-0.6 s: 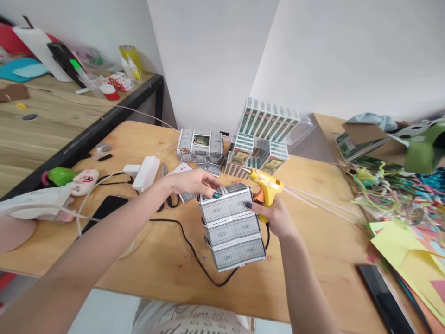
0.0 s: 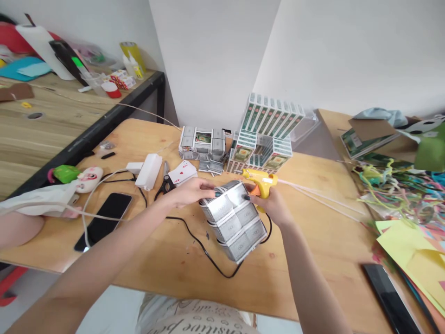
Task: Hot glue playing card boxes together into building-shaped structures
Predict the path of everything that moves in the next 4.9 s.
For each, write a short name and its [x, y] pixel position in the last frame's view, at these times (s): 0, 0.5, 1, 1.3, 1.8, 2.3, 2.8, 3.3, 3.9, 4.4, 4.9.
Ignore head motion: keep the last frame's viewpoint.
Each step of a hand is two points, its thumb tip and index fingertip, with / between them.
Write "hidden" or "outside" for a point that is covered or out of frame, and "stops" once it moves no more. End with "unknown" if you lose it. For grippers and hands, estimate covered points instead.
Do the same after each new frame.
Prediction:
gray three-panel playing card structure: [234, 221] [225, 220] [226, 221] [226, 221] [227, 221] [227, 220] [228, 220] [229, 219] stops
yellow hot glue gun: [261, 181] [249, 208] [237, 209] [235, 207] [234, 206] [236, 204] [237, 203] [248, 203] [251, 194] [252, 198] [247, 199]
left hand: [216, 197]/[220, 192] [209, 203]/[206, 201] [212, 203]/[210, 202] [211, 203]/[210, 202] [212, 204]/[210, 202] [211, 203]/[210, 203] [211, 203]/[210, 202] [213, 203]/[211, 202] [214, 205]/[211, 202] stops
right hand: [249, 197]/[248, 187] [241, 216]/[248, 222] [244, 218]/[246, 214] [246, 216]/[248, 216] [247, 215]/[249, 214] [249, 212]/[251, 213] [249, 211]/[251, 211] [255, 211]/[258, 212] [254, 205]/[262, 214] [254, 211]/[265, 218] [253, 209]/[258, 214]

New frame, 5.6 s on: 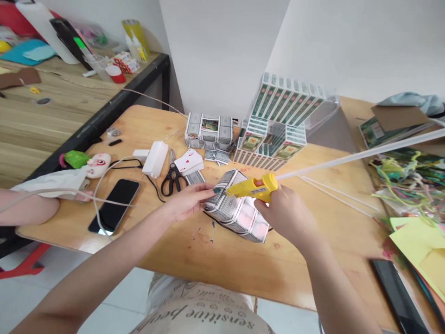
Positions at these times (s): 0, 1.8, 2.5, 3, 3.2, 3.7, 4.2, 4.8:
yellow hot glue gun: [255, 188] [285, 198] [284, 202] stops
right hand: [264, 200]/[267, 201] [278, 202]/[291, 203] [263, 205]/[272, 199] [225, 214]/[238, 192] [218, 215]/[223, 195] [215, 213]/[214, 200] [215, 212]/[211, 201] [217, 213]/[212, 208]

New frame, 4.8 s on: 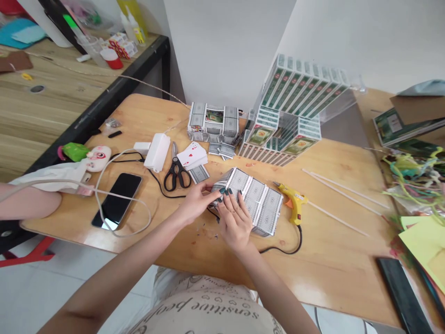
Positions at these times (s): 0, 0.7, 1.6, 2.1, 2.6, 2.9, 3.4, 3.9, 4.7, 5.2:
right hand: [222, 211]/[217, 205] [224, 214]/[218, 208] [224, 213]/[222, 202] [223, 211]/[223, 202] [219, 209]/[228, 190] [220, 208]/[228, 188] [219, 207]/[227, 189] [219, 208]/[227, 191] [236, 219]/[253, 184] [240, 220]/[254, 185]

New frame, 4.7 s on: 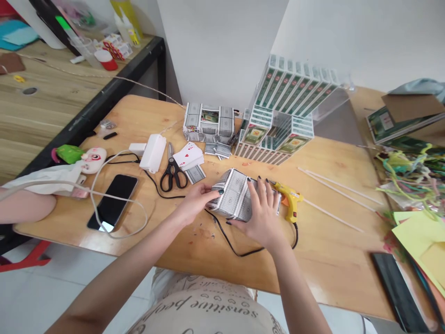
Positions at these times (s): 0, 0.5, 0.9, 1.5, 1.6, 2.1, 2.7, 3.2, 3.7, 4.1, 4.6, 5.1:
gray three-panel playing card structure: [245, 199] [244, 198] [243, 197] [234, 200] [234, 201] [232, 203] [233, 203] [231, 199] [236, 196] [238, 199] stops
yellow hot glue gun: [291, 199] [291, 199] [291, 199] [291, 199] [291, 199] [291, 199] [291, 199] [290, 195] [284, 180] [263, 171] [260, 171] [261, 169]
left hand: [223, 193]/[220, 191] [219, 192]/[218, 188] [220, 193]/[218, 187] [222, 183]/[222, 176] [220, 183]/[221, 176] [215, 186]/[217, 181] [212, 187]/[213, 181] [210, 184]/[209, 177] [217, 185]/[214, 174] [220, 187]/[218, 177] stops
right hand: [232, 218]/[249, 183] [236, 219]/[249, 183] [235, 219]/[249, 183] [237, 221]/[245, 193] [236, 222]/[244, 194] [237, 223]/[244, 197] [256, 212]/[268, 189] [283, 198]/[294, 199] [271, 191]/[289, 187] [261, 184]/[275, 175] [270, 183]/[272, 179] [276, 182]/[272, 175]

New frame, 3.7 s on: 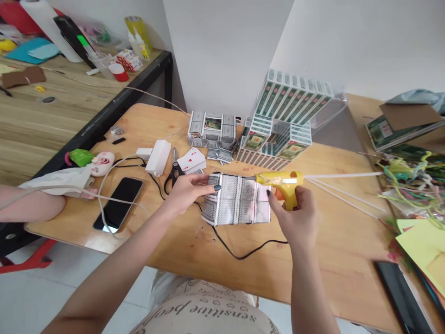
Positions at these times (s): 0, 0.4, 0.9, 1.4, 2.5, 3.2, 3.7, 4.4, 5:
gray three-panel playing card structure: [237, 199] [238, 203] [239, 203] [239, 202] [242, 205] [242, 206] [242, 205] [243, 207] [244, 203]
yellow hot glue gun: [283, 185] [263, 176] [260, 175] [260, 173] [253, 184] [253, 187] [255, 188] [262, 196] [294, 194]
left hand: [219, 188]/[216, 178] [221, 191]/[219, 181] [223, 192]/[221, 182] [224, 192]/[221, 182] [225, 181]/[221, 188] [224, 183]/[218, 189] [225, 183]/[218, 188] [223, 183]/[217, 188] [221, 185]/[218, 190]
right hand: [271, 195]/[288, 191] [261, 187]/[274, 180] [269, 187]/[271, 183] [275, 186]/[271, 179] [267, 195]/[263, 191] [266, 198]/[265, 192] [270, 201]/[266, 194] [269, 209]/[274, 204] [287, 198]/[299, 200]

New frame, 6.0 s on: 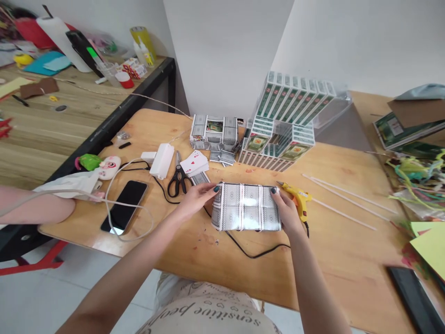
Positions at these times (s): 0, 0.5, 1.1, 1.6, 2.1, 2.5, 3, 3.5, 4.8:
left hand: [219, 189]/[222, 187] [221, 196]/[222, 189] [223, 198]/[218, 189] [222, 197]/[221, 192] [220, 194]/[221, 186] [222, 199]/[221, 187] [222, 197]/[215, 186] [222, 196]/[213, 185] [224, 193]/[225, 190]

